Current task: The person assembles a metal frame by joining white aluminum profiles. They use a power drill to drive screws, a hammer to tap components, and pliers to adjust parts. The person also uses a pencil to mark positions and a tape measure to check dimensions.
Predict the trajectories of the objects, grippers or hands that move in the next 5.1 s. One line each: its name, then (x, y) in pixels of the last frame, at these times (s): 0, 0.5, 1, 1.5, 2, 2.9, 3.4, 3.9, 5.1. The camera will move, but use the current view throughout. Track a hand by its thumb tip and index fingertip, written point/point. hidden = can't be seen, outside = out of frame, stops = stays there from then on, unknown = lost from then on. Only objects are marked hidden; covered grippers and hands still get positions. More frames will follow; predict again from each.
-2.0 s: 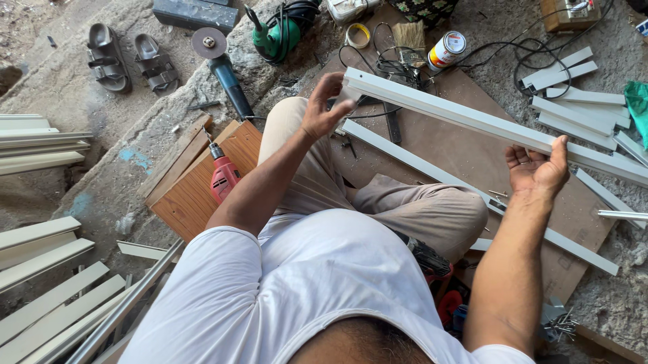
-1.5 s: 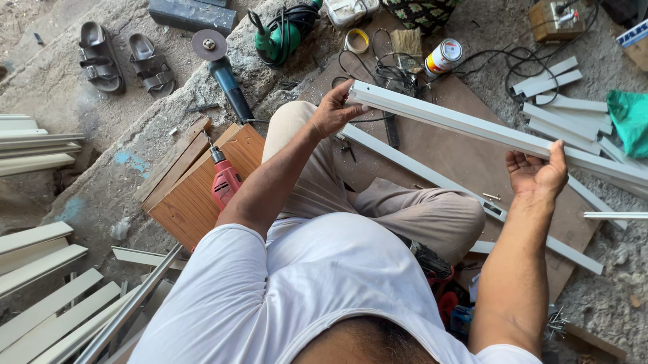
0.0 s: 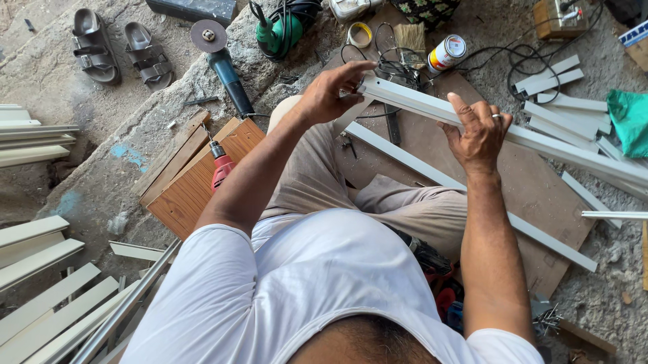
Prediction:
left hand: (363, 100)/(373, 69) (365, 97)/(382, 76) (365, 97)/(383, 70) (376, 110)/(374, 81) (377, 102)/(381, 84) (373, 104)/(376, 89) (371, 101)/(374, 88) (372, 103)/(375, 88) (368, 104)/(367, 70)
right hand: (434, 122)/(451, 95) (432, 123)/(449, 98) (373, 107)/(389, 75) (374, 103)/(385, 85) (380, 102)/(390, 85) (379, 103)/(390, 86) (381, 99)/(385, 81) (381, 101)/(384, 80) (384, 109)/(385, 83)

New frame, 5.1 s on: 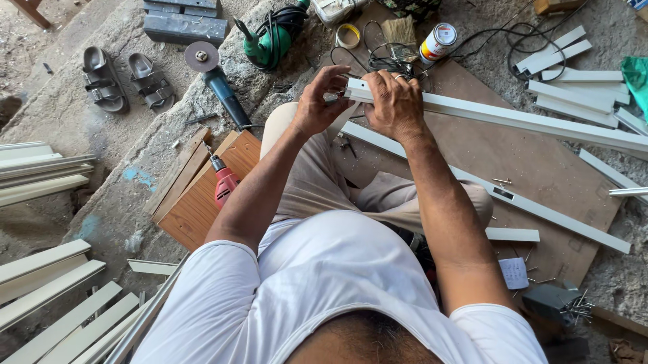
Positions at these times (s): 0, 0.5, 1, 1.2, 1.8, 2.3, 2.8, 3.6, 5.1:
long white aluminum profile with attached short arm: (511, 118) (507, 118) (505, 123) (509, 123) (549, 130) (529, 114) (465, 128) (493, 134) (438, 112)
short white aluminum profile: (342, 117) (339, 119) (340, 122) (341, 123) (353, 111) (348, 124) (326, 130) stops
left hand: (354, 101)/(348, 69) (351, 101)/(344, 73) (351, 105)/(344, 85) (351, 104)/(345, 84) (321, 80)/(310, 86) (321, 99)/(303, 80) (364, 128)/(353, 83) (415, 165)/(420, 139) (369, 115)/(370, 92)
right hand: (370, 105)/(368, 79) (370, 102)/(367, 78) (374, 104)/(368, 82) (378, 100)/(369, 81) (399, 116)/(397, 75) (376, 145)/(370, 116) (362, 166)/(349, 143) (473, 212)/(497, 194) (401, 291)/(424, 285)

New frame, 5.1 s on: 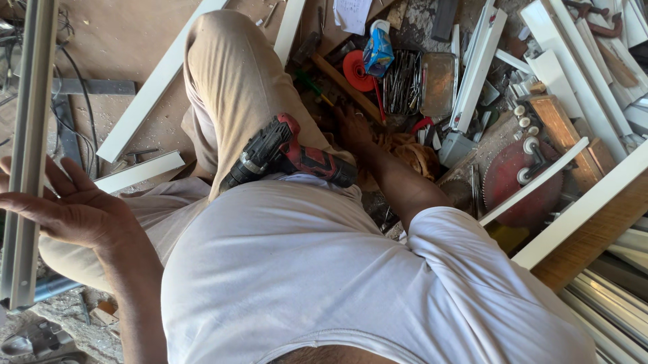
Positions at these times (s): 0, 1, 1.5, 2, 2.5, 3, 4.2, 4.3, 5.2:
long white aluminum profile with attached short arm: (38, 71) (21, 17) (57, 25) (105, 58) (86, 97) (74, 99) (72, 113) (76, 117) (85, 107)
red-handled pliers: hidden hidden (346, 66) (348, 57) (223, 98) (75, 249) (76, 289) (73, 294) (71, 309)
left hand: (22, 204)/outside outside/(9, 172) outside/(31, 202) (29, 206)/(46, 185) (30, 187)/(41, 170) (8, 192)/(7, 175) (53, 172)/(25, 172) (55, 170)/(21, 173) (66, 155)/(40, 162)
right hand: (330, 136)/(332, 109) (333, 118)/(335, 112) (339, 87)/(347, 82) (347, 50)/(339, 47) (271, 138)/(240, 137) (105, 253)/(92, 245) (109, 301)/(92, 278) (101, 302)/(84, 279) (124, 306)/(112, 297)

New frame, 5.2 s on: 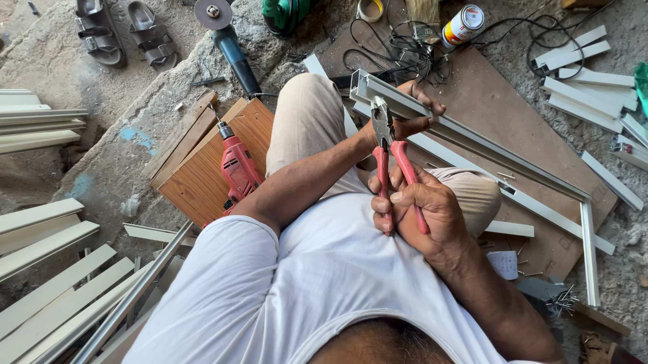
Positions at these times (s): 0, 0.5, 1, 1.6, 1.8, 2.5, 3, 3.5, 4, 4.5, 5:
long white aluminum profile with attached short arm: (478, 142) (475, 142) (471, 143) (471, 140) (473, 141) (474, 141) (487, 135) (490, 137) (526, 133) (529, 129) (523, 130)
red-handled pliers: (391, 157) (382, 156) (382, 158) (380, 154) (376, 154) (380, 153) (396, 153) (405, 149) (452, 148) (450, 147) (445, 145)
left hand: (431, 120)/(424, 105) (432, 121)/(423, 106) (429, 122)/(424, 108) (434, 119)/(425, 104) (434, 119)/(424, 106) (440, 113)/(429, 100) (450, 95)/(441, 84) (457, 95)/(445, 88) (513, 83)/(499, 63) (504, 75)/(493, 68) (498, 63)/(481, 61)
right hand: (403, 195)/(401, 183) (401, 193)/(390, 179) (392, 202)/(391, 184) (397, 198)/(390, 182) (397, 198)/(370, 162) (396, 197)/(387, 175) (414, 197)/(397, 172) (430, 162)/(395, 146) (487, 168)/(455, 175) (482, 169)/(440, 154) (460, 167)/(438, 165)

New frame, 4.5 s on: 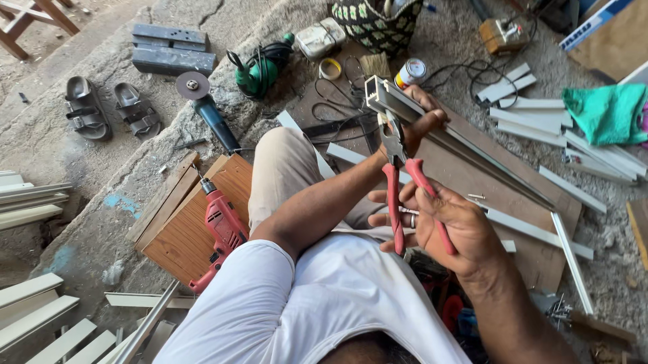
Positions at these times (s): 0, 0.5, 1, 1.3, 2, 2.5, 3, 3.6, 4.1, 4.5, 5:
long white aluminum profile with attached short arm: (468, 153) (464, 154) (460, 154) (463, 156) (458, 156) (467, 157) (465, 159) (462, 159) (458, 157) (453, 156) (450, 157)
red-handled pliers: (403, 174) (399, 173) (391, 174) (386, 174) (378, 174) (376, 171) (381, 177) (385, 181) (386, 174) (386, 173) (378, 172)
left hand: (439, 114)/(428, 109) (432, 105)/(419, 105) (431, 110)/(421, 110) (427, 111)/(417, 110) (420, 122)/(410, 121) (420, 111)/(409, 109) (417, 115)/(405, 114) (417, 116)/(404, 112) (411, 116)/(399, 114) (412, 117)/(399, 116) (404, 120)/(392, 117)
right hand: (431, 188)/(397, 181) (414, 189)/(398, 190) (408, 190)/(381, 171) (405, 186)/(380, 185) (394, 189)/(372, 181) (391, 182)/(371, 173) (394, 193)/(374, 188) (405, 196)/(380, 175) (409, 183)/(377, 171) (410, 175)/(377, 177) (394, 193)/(371, 178)

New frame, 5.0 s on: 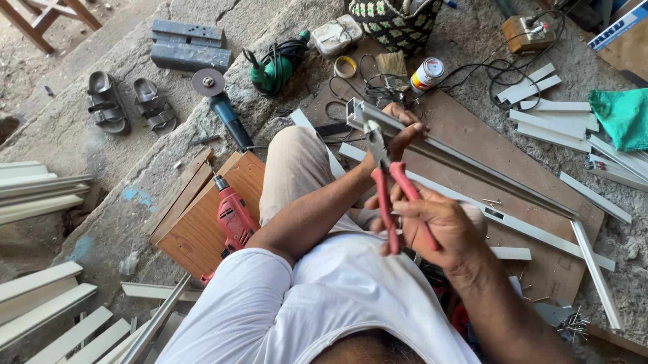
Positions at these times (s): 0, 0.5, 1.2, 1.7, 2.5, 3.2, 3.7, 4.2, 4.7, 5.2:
long white aluminum profile with attached short arm: (466, 165) (471, 167) (449, 151) (450, 155) (460, 168) (452, 170) (453, 181) (521, 167) (486, 167) (480, 139)
red-handled pliers: (389, 180) (383, 183) (471, 305) hidden hidden hidden hidden hidden hidden hidden
left hand: (419, 124)/(406, 121) (411, 121)/(400, 117) (373, 110)/(374, 110) (364, 115)/(363, 119) (361, 123)/(356, 126) (370, 131)/(364, 130) (382, 147)/(376, 142) (369, 159)/(374, 139) (363, 164)/(365, 141) (350, 129)/(352, 119)
right hand: (405, 202)/(382, 186) (393, 212)/(373, 182) (466, 295)/(466, 304) (444, 283)/(444, 287) (570, 229)/(563, 202) (494, 186)/(471, 196) (491, 180)/(478, 180) (578, 161)/(561, 150) (549, 166)/(533, 160) (564, 153)/(546, 146)

